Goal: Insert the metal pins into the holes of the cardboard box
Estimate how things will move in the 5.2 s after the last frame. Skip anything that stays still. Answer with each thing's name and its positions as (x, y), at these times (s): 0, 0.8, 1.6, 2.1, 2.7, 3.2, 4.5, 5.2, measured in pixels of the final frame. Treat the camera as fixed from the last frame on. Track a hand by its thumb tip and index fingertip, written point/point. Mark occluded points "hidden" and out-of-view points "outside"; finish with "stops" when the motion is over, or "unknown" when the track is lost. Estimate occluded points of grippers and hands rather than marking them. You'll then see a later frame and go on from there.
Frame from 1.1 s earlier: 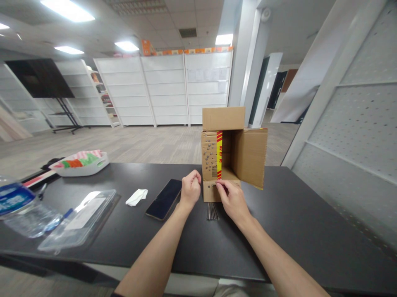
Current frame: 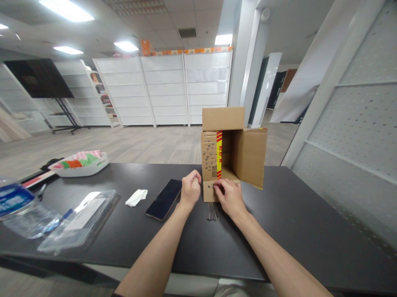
metal pin: (208, 212) (208, 212) (206, 212) (205, 212) (205, 210) (205, 212) hidden (216, 184)
right hand: (217, 186)/(215, 187) (219, 188)/(216, 189) (211, 206)/(209, 204) (208, 207)/(208, 205) (201, 218)/(206, 207) (201, 227)/(205, 207) (201, 206)/(208, 210) (223, 184)/(220, 184)

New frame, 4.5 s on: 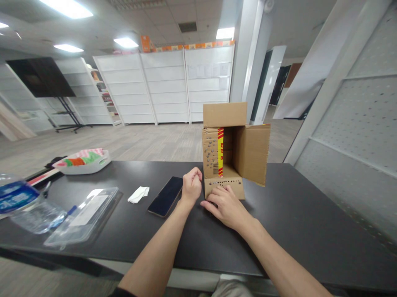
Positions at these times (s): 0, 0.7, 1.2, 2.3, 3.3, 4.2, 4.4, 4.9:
right hand: (202, 203)/(210, 207) (224, 181)/(221, 181) (225, 183)/(222, 182) (222, 184)/(218, 183) (221, 186)/(217, 185) (213, 205)/(211, 204) (209, 205)/(210, 204) (203, 214)/(208, 204)

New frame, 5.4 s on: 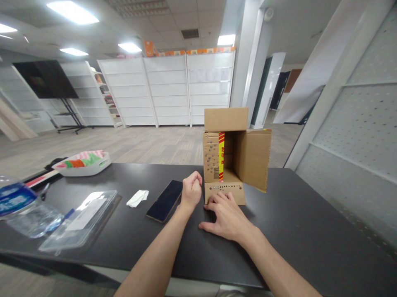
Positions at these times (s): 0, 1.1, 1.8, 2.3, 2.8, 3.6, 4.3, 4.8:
metal pin: hidden hidden hidden (206, 218) (205, 214) (220, 187) stops
right hand: (199, 228)/(205, 212) (203, 224)/(206, 216) (205, 226)/(203, 206) (210, 229)/(204, 210) (204, 223)/(207, 217) (227, 183)/(222, 183) (225, 184)/(220, 183) (222, 188)/(219, 188)

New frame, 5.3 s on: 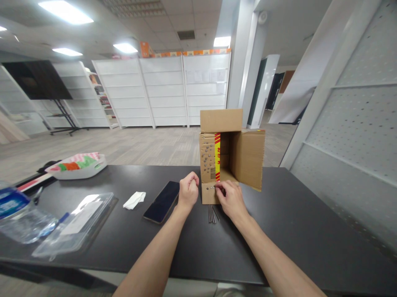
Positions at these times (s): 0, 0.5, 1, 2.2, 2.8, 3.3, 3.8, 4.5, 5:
metal pin: (209, 214) hidden hidden hidden hidden hidden hidden hidden (222, 185)
right hand: (218, 188)/(216, 188) (215, 206)/(208, 201) (210, 211)/(206, 207) (199, 225)/(203, 213) (200, 226)/(203, 214) (197, 226)/(201, 215) (196, 219)/(202, 216) (203, 200)/(207, 208) (228, 180)/(224, 186)

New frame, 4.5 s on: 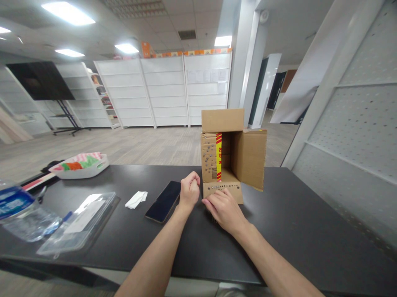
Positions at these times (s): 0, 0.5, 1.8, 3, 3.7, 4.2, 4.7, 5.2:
metal pin: hidden (211, 214) (211, 214) hidden hidden (219, 185) (224, 182) (220, 185)
right hand: (205, 200)/(209, 208) (229, 180)/(225, 186) (219, 184)/(219, 187) (218, 211)/(210, 209) (212, 213)/(206, 217) (221, 188)/(221, 188) (228, 183)/(227, 180) (224, 185)/(222, 185)

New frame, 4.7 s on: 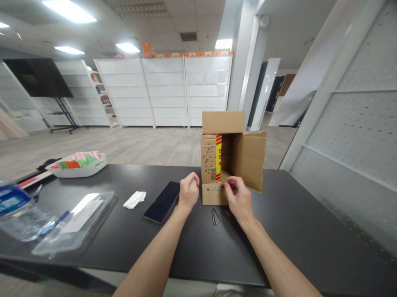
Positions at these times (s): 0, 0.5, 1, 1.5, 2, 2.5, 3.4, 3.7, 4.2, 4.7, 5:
metal pin: (223, 183) (220, 186) (219, 188) (215, 188) (217, 189) hidden hidden hidden hidden hidden hidden
metal pin: (213, 216) (213, 216) (213, 216) (213, 216) (213, 216) hidden hidden (204, 215) (221, 187) (226, 184) (226, 183)
right hand: (227, 184)/(227, 181) (224, 186)/(221, 186) (222, 189)/(218, 189) (223, 189)/(219, 186) (222, 192)/(218, 191) (219, 210)/(209, 206) (212, 214)/(208, 219) (211, 212)/(207, 213) (225, 186)/(226, 185) (228, 183)/(228, 181) (228, 184)/(228, 182)

